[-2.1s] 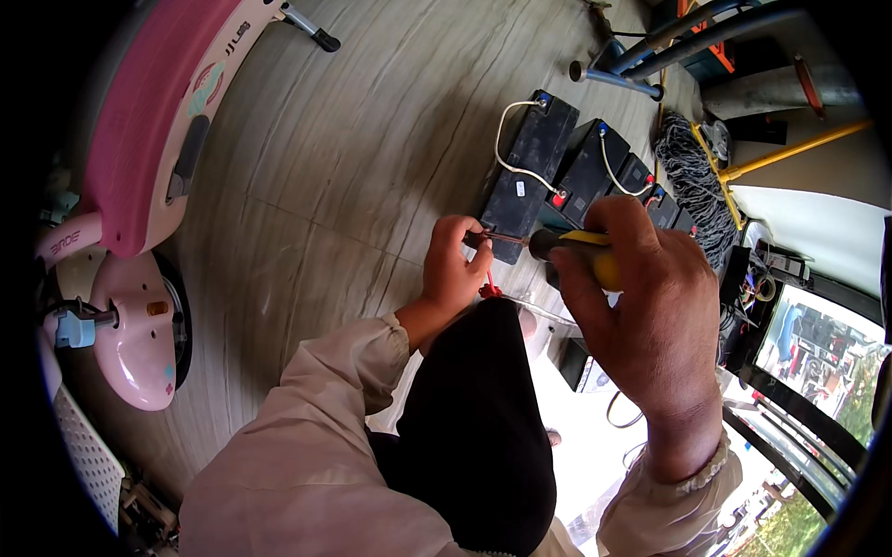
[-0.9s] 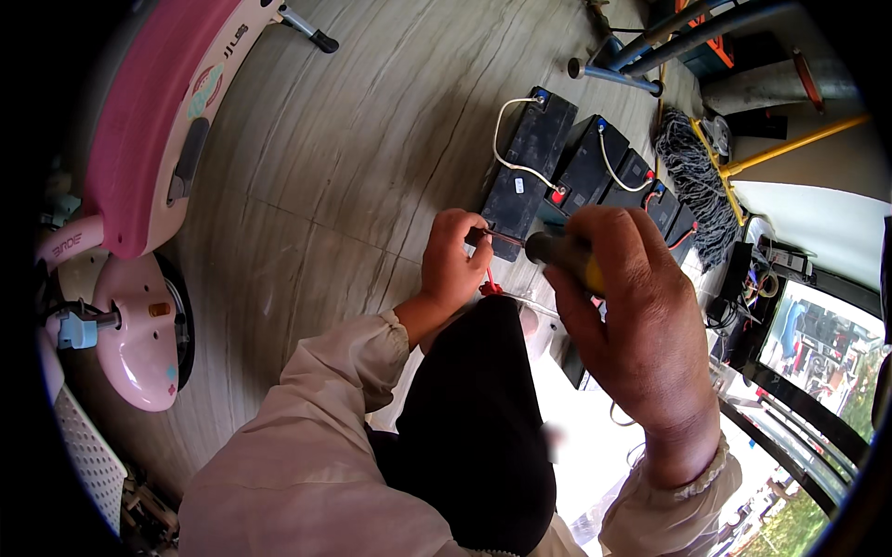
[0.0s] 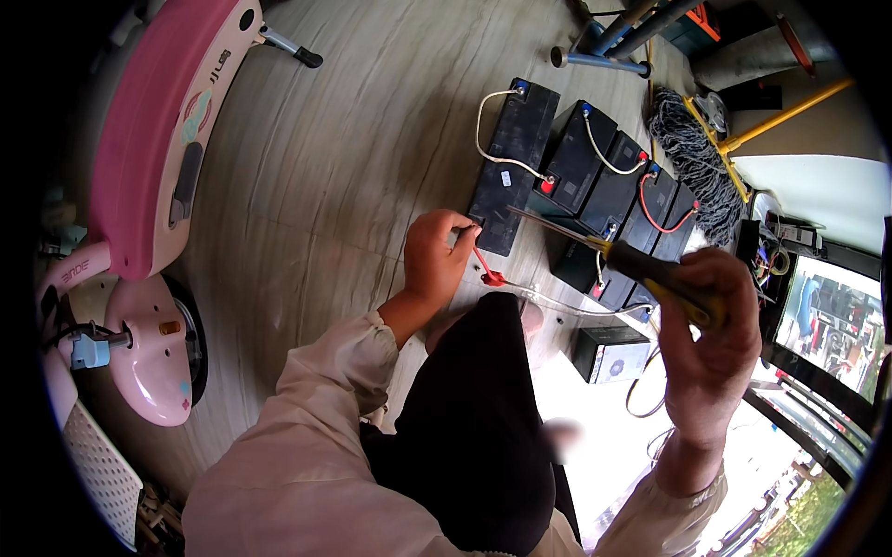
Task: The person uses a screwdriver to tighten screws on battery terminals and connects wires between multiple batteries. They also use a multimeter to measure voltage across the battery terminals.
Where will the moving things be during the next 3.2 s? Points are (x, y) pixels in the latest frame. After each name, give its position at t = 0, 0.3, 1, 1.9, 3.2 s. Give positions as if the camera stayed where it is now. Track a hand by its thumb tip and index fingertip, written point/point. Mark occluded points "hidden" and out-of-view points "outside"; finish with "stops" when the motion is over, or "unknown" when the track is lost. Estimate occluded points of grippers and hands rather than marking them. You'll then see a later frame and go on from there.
long yellow and grey screwdriver: (619, 256) (657, 393) (643, 471) (637, 478) (618, 522)
left hand: (477, 230)/(468, 228) (476, 232)/(467, 229) (461, 236)/(458, 228) (448, 288)/(448, 282) (548, 314)/(551, 322)
right hand: (665, 302)/(688, 275) (690, 437)/(708, 425) (665, 518)/(681, 510) (661, 524)/(676, 516) outside/(637, 556)

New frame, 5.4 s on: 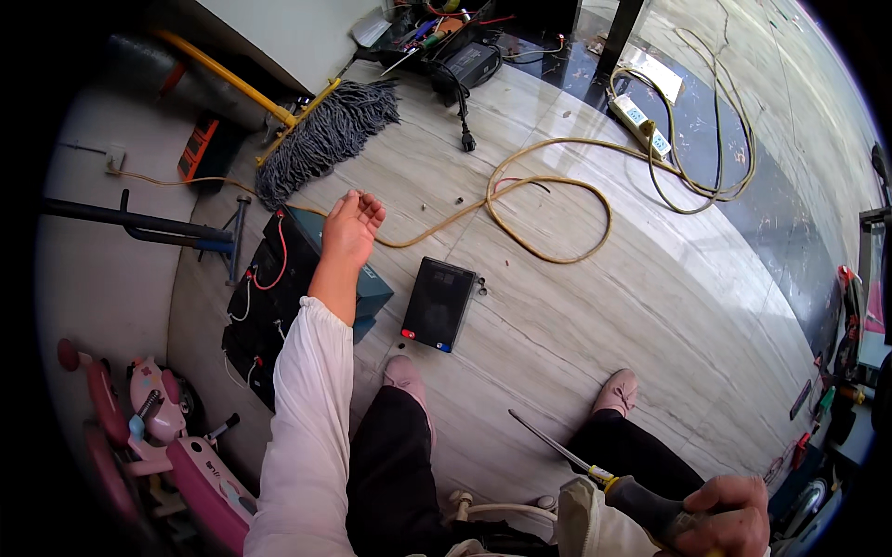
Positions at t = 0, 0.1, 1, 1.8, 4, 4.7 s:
long yellow and grey screwdriver: (610, 485) (603, 499) outside hidden hidden hidden
left hand: (359, 192)/(368, 195) (345, 198)/(355, 199) outside unknown
right hand: (660, 555)/(692, 539) outside/(679, 550) outside/(759, 548) unknown

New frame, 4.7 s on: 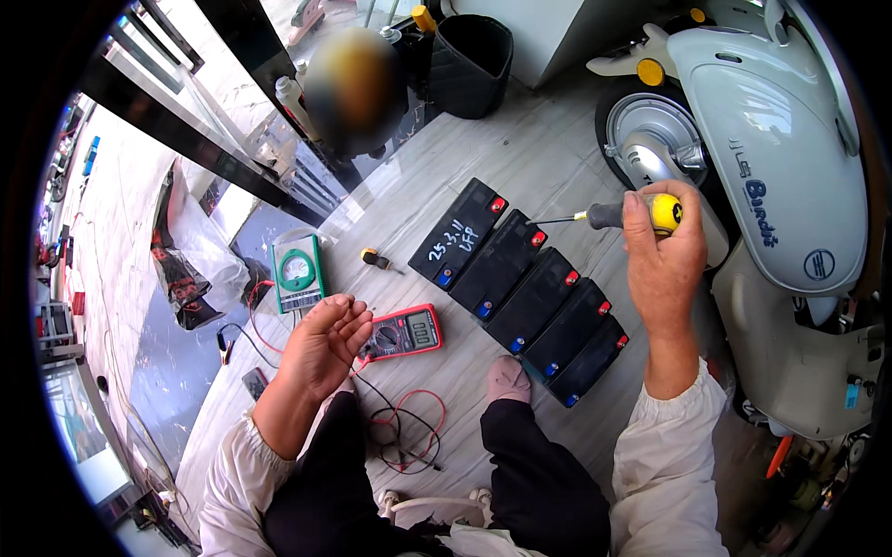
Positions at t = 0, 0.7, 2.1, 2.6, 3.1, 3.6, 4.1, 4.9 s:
long yellow and grey screwdriver: (602, 216) (546, 182) (523, 163) (530, 162) stops
left hand: (343, 298)/(349, 299) (325, 294)/(332, 294) stops
right hand: (626, 197)/(648, 193) (561, 158)/(588, 153) (535, 137)/(555, 118) (552, 139)/(563, 121) (553, 131)/(574, 121) (544, 133)/(570, 119) (558, 146)/(571, 129) (547, 138)/(566, 129)

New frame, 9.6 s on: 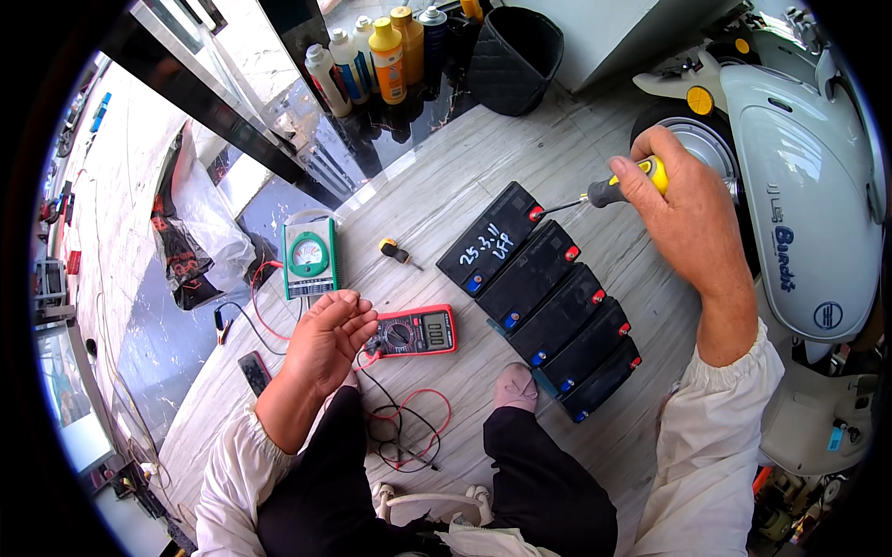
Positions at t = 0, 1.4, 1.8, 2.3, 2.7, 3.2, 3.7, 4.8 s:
long yellow and grey screwdriver: (599, 194) (595, 195) (595, 196) (599, 196) (600, 194) (601, 206) (598, 227) (611, 296)
small metal terminal screw: (535, 213) (535, 213) (534, 214) (537, 213) (536, 213) (539, 223) (540, 235) (484, 268)
left hand: (350, 297)/(353, 296) (353, 299)/(355, 298) (352, 298)/(355, 297) (351, 297)/(353, 296) (351, 295)/(354, 295) (351, 305)/(354, 303) (359, 327)/(362, 325) (356, 303)/(367, 301)
right hand: (630, 179)/(647, 161) (619, 178)/(644, 163) (622, 175)/(644, 165) (624, 175)/(643, 163) (623, 180)/(644, 159) (629, 202)/(648, 165) (619, 228)/(650, 185) (670, 325)/(701, 283)

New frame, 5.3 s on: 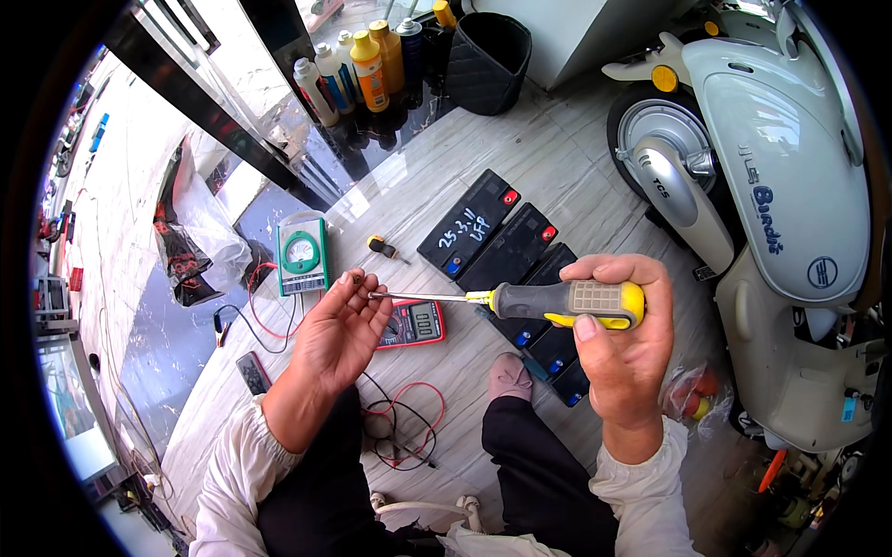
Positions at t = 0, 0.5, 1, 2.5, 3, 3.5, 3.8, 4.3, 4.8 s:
long yellow and grey screwdriver: (505, 299) (486, 307) (483, 285) (470, 280) (478, 275) (537, 269) (586, 232) (584, 176) (570, 171)
small metal terminal screw: (357, 278) (337, 274) (328, 266) (330, 259) (328, 254) (390, 271) (462, 238) (512, 201) (514, 201)
small metal terminal screw: (372, 295) (348, 296) (339, 301) (342, 291) (337, 286) hidden hidden hidden hidden
left hand: (344, 274)/(357, 273) (329, 269)/(342, 270) (318, 265)/(334, 267) (320, 253)/(335, 253) (317, 251)/(330, 247) (382, 265)/(390, 264) (458, 235)/(463, 234) (503, 204)/(508, 198) (507, 215)/(511, 197)
right hand: (578, 329)/(606, 266) (571, 339)/(600, 276) (578, 322)/(605, 262) (550, 327)/(584, 271) (564, 291)/(575, 260) (632, 255)/(625, 245) (661, 231)/(670, 210) (611, 196)/(627, 154) (588, 193)/(592, 148)

